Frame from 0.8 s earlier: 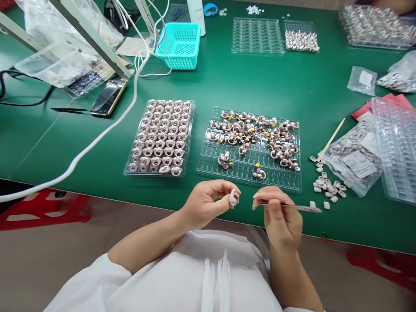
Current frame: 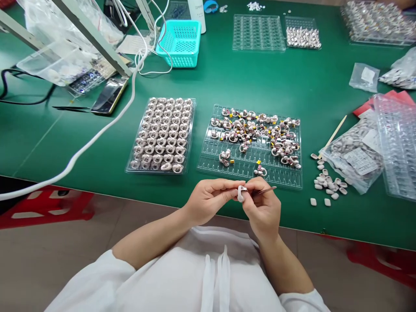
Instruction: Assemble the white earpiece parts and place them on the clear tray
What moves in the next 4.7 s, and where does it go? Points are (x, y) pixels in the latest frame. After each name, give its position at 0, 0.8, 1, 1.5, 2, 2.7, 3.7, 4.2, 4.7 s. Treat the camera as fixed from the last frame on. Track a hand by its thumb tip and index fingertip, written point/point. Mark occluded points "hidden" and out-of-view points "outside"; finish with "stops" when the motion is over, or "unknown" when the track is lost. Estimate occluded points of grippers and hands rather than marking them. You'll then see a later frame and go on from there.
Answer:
metal tweezers: (263, 192) (262, 192) (259, 189) (257, 188) (261, 193) (254, 189) (257, 186) (258, 186) (257, 190)
white earpiece: (241, 193) (239, 197) (238, 195) (237, 191) (235, 183) (235, 186) (239, 190) (241, 193) (236, 199)
left hand: (241, 192)/(245, 187) (244, 198)/(246, 195) (243, 197)/(245, 195) (242, 190)/(244, 186) (240, 182)/(240, 181) (234, 187)/(239, 182) (239, 188)/(244, 185) (240, 192)/(246, 186) (238, 198)/(241, 195)

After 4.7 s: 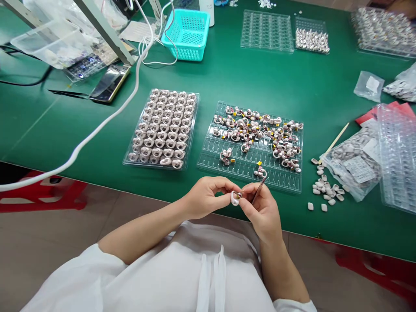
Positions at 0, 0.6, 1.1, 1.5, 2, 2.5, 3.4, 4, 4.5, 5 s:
metal tweezers: (257, 191) (262, 196) (261, 196) (344, 200) (325, 185) (332, 188) hidden hidden hidden hidden
white earpiece: (235, 198) (243, 198) (239, 197) (238, 189) (240, 190) (241, 190) (240, 190) (241, 188) (243, 189) (238, 183)
left hand: (237, 198)/(241, 195) (244, 201)/(243, 194) (245, 198)/(242, 196) (243, 192)/(240, 192) (245, 192)/(241, 192) (244, 192)/(242, 193) (243, 192)/(240, 190) (240, 193)/(241, 188) (252, 193)/(249, 191) (246, 183)/(246, 186)
right hand: (240, 199)/(244, 194) (245, 198)/(246, 195) (244, 200)/(242, 196) (331, 195)/(328, 192) (319, 186)/(318, 184) (327, 188)/(325, 185) unknown

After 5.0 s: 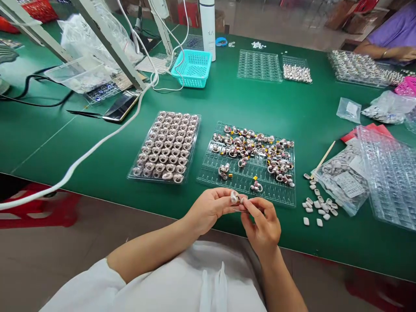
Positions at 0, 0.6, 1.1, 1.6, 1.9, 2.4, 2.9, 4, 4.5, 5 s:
metal tweezers: hidden (254, 220) (256, 216) (254, 214) (253, 211) (254, 211) (250, 208) hidden hidden hidden
white earpiece: (235, 197) (235, 198) (236, 205) (238, 213) (239, 213) (240, 213) (241, 215) (240, 215) (238, 223) (248, 224)
small white cap: (243, 198) (247, 206) (243, 212) (242, 211) (242, 209) (242, 208) hidden hidden hidden hidden
left hand: (242, 197)/(242, 200) (242, 197)/(240, 200) (241, 206)/(239, 206) (238, 212)/(239, 210) (238, 211)/(242, 210) (240, 212)/(244, 208) (239, 213)/(247, 210) (237, 214)/(245, 213) (241, 217)/(234, 207) (247, 246)/(255, 206)
right hand: (247, 210)/(243, 200) (248, 216)/(249, 211) (247, 220)/(246, 215) (245, 218)/(243, 213) (245, 216)/(243, 214) (244, 214)/(244, 214) (244, 215)/(240, 209) (244, 216)/(240, 209) (238, 223)/(233, 210) (241, 225)/(238, 222)

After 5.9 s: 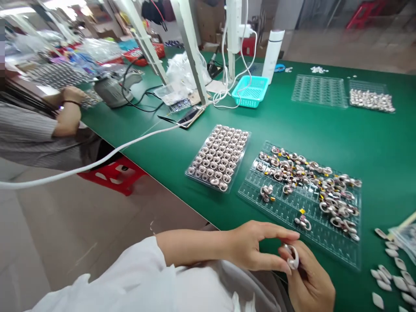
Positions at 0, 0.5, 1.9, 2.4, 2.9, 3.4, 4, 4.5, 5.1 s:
metal tweezers: (287, 265) (257, 241) (327, 256) (328, 243) (340, 246) (358, 236) (343, 206) (336, 245) (366, 256)
white earpiece: (292, 257) (257, 223) hidden (267, 188) stops
white earpiece with yellow tab: hidden hidden hidden hidden hidden (328, 207) (329, 207) (317, 231) (319, 231)
left hand: (293, 279)/(302, 239) (249, 229)/(256, 231) (259, 194)/(268, 187) (264, 198)/(267, 200) (262, 198)/(266, 201) (262, 198)/(266, 200) (262, 199)/(267, 200) (262, 200)/(267, 200) (263, 198)/(268, 195)
right hand: (283, 255)/(280, 246) (262, 242)/(266, 220) (314, 246)/(311, 242) (319, 237)/(315, 229) (330, 238)/(324, 232) (346, 228)/(341, 223) (344, 210)/(334, 197) (333, 245)/(319, 241) (353, 250)/(347, 247)

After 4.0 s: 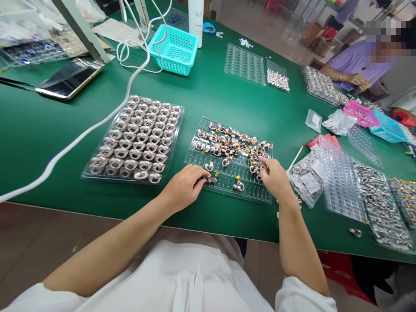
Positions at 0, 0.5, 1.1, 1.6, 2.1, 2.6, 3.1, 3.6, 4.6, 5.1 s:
metal tweezers: (264, 166) (260, 195) (275, 195) (257, 196) (273, 197) (272, 187) (267, 183) (265, 197) hidden hidden
white earpiece with yellow tab: hidden hidden hidden hidden hidden hidden hidden hidden (220, 224) (222, 216)
white earpiece with yellow tab: (256, 169) (249, 189) (250, 189) (249, 191) stops
white earpiece with yellow tab: hidden (259, 180) (259, 180) (259, 180) (259, 180) (259, 180) (258, 180) (250, 185) stops
left hand: (204, 179)/(209, 178) (204, 179)/(209, 178) (204, 177)/(209, 173) (208, 185)/(214, 183) (208, 186)/(213, 183) (207, 186)/(213, 183) (207, 186)/(212, 183) (209, 189)/(215, 186) (222, 227)/(223, 221) (226, 219)/(226, 218)
right hand: (264, 168)/(259, 160) (258, 195)/(250, 196) (269, 194)/(266, 193) (253, 194)/(249, 189) (264, 195)/(262, 193) (267, 186)/(265, 181) (265, 183)/(264, 181) (262, 198)/(261, 194) (232, 222)/(222, 220) (235, 216)/(226, 212)

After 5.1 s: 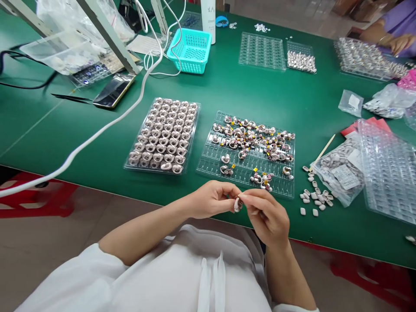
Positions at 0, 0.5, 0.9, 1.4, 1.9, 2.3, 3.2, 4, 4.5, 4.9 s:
metal tweezers: hidden (262, 192) (257, 206) (252, 202) (258, 199) (257, 201) (255, 196) (259, 197) (258, 204) (253, 206)
white earpiece with yellow tab: (237, 205) (237, 208) (238, 198) (241, 203) (242, 198) (242, 197) (242, 196) (242, 200) stops
left hand: (241, 208)/(241, 207) (235, 206)/(245, 206) (240, 195)/(243, 194) (242, 203)/(247, 198) (242, 197)/(247, 194) (243, 197)/(246, 193) (239, 194)/(247, 192) (242, 198)/(250, 197) (249, 200)/(249, 200) (250, 204)/(249, 199)
right hand: (251, 206)/(241, 201) (252, 198)/(244, 193) (244, 204)/(245, 202) (247, 203)/(243, 205) (252, 198)/(249, 204) (251, 199)/(251, 199) (250, 198)/(247, 201) (250, 201)/(247, 204) (247, 206)/(248, 204) (248, 208)/(247, 206)

